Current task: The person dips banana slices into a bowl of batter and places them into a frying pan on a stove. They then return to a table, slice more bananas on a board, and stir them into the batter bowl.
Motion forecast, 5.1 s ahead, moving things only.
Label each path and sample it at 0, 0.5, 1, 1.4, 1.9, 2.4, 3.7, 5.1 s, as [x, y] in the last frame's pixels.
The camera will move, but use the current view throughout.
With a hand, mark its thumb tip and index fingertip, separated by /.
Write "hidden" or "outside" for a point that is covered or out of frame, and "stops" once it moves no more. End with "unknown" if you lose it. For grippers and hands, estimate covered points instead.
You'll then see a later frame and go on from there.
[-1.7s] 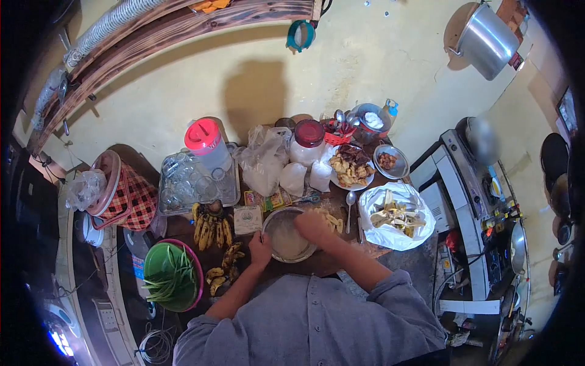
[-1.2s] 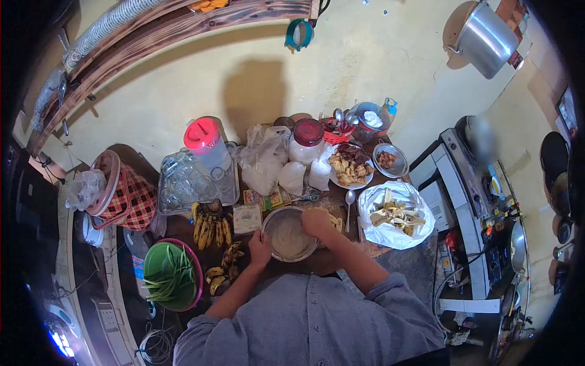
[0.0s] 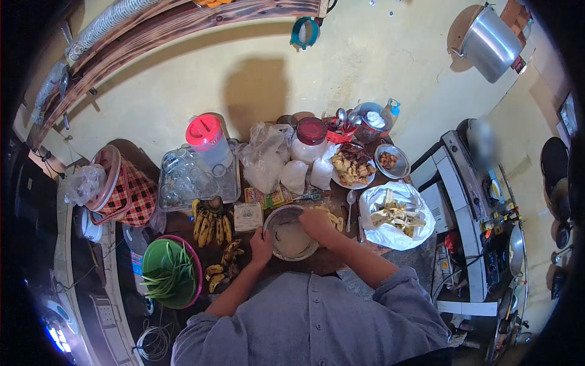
metal mixing bowl of batter: [292, 232] [292, 233] [292, 232] [293, 233] [304, 227] [311, 221] [318, 225] [316, 221]
batter-coated metal spoon: [292, 222] [297, 226] [293, 240] [293, 239] [316, 216] [321, 216] [334, 210] [335, 206]
left hand: [267, 230]/[266, 233] [267, 231]/[266, 233] [267, 231]/[265, 233] [268, 233]/[266, 233] [282, 242]/[283, 228] [290, 242]/[286, 221] [293, 242]/[295, 232] [289, 238]/[289, 222]
right hand: [305, 222]/[308, 222] [300, 227]/[299, 226] [300, 243]/[302, 242] [301, 242]/[299, 241] [320, 224]/[320, 221] [329, 225]/[329, 221] [348, 215]/[341, 209] [347, 215]/[344, 210]

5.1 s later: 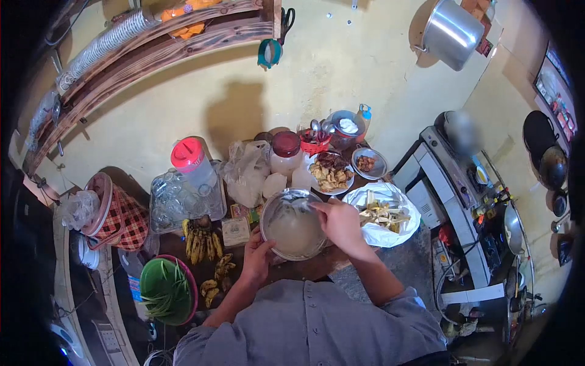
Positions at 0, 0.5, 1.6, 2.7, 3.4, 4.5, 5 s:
metal mixing bowl of batter: [295, 224] [292, 226] [292, 225] [293, 228] [298, 231] [301, 233] [310, 237]
batter-coated metal spoon: [309, 207] [306, 212] [298, 227] [300, 230] [312, 233] [305, 245] [317, 229]
left hand: [271, 242]/[270, 228] [268, 244]/[264, 228] [268, 245]/[269, 233] [269, 247]/[271, 236] [275, 247]/[276, 237] [279, 249]/[281, 242] [289, 252]/[290, 247]
right hand: [321, 214]/[318, 210] [315, 225]/[315, 224] [303, 237]/[304, 234] [307, 232]/[303, 229] [311, 234]/[315, 236] [311, 243]/[315, 244] [326, 236]/[325, 236]

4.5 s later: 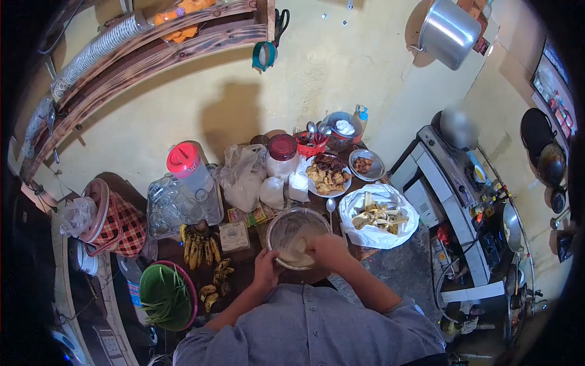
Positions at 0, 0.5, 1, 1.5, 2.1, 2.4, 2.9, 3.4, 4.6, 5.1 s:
metal mixing bowl of batter: [299, 238] [308, 242] [306, 242] [309, 238] [311, 243] [331, 237] [347, 241] [321, 243] [316, 238] [322, 240]
batter-coated metal spoon: [303, 250] [315, 233] [322, 241] [314, 228] [316, 252] [329, 249] [360, 244] [319, 250] [333, 227] [320, 241]
left hand: [277, 254]/[279, 247] [287, 257]/[289, 252] [285, 256]/[285, 251] [288, 255]/[290, 247] [291, 257]/[293, 251] [308, 249]/[311, 241] [324, 251]/[328, 241] [297, 256]/[299, 249] [292, 252]/[294, 243] [298, 254]/[300, 248]
right hand: [309, 248]/[314, 249] [324, 240]/[323, 240] [328, 245]/[331, 244] [318, 231]/[321, 231] [323, 253]/[321, 252] [336, 253]/[335, 252] [369, 247]/[371, 251] [327, 252]/[330, 253] [339, 235]/[342, 235] [322, 247]/[324, 244]

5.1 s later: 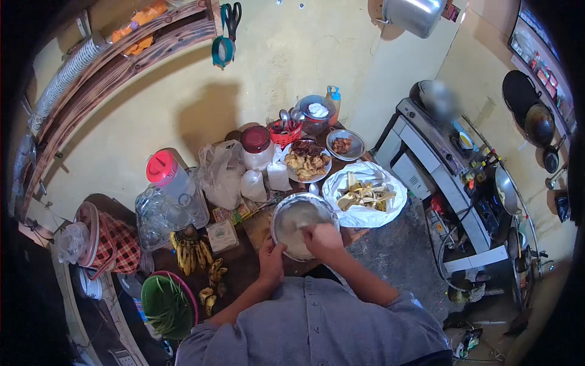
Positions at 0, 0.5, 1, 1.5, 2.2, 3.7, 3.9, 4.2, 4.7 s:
batter-coated metal spoon: [303, 229] [319, 226] [303, 237] [306, 222] [306, 229] [324, 241] [313, 220] [315, 233] [301, 242]
left hand: [283, 245]/[283, 238] [278, 248]/[278, 242] [279, 246]/[280, 239] [281, 247]/[283, 240] [280, 246]/[282, 240] [284, 247]/[286, 238] [282, 243]/[285, 234] [274, 241]/[275, 227] [277, 244]/[277, 232]
right hand: [305, 234]/[308, 231] [321, 226]/[324, 227] [313, 240]/[312, 239] [314, 225]/[314, 222] [314, 223]/[314, 222] [334, 241]/[331, 236] [323, 228]/[316, 221] [328, 235]/[323, 229] [308, 243]/[305, 242]

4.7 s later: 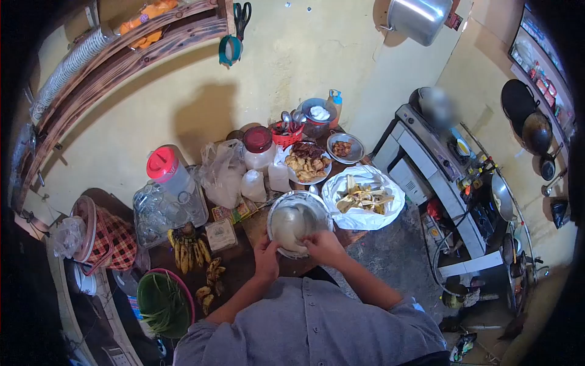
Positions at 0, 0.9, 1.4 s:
batter-coated metal spoon: [302, 242] [304, 216] [320, 210]
right hand: [309, 243]/[306, 242] [316, 229]/[313, 226] [325, 218]/[319, 208]

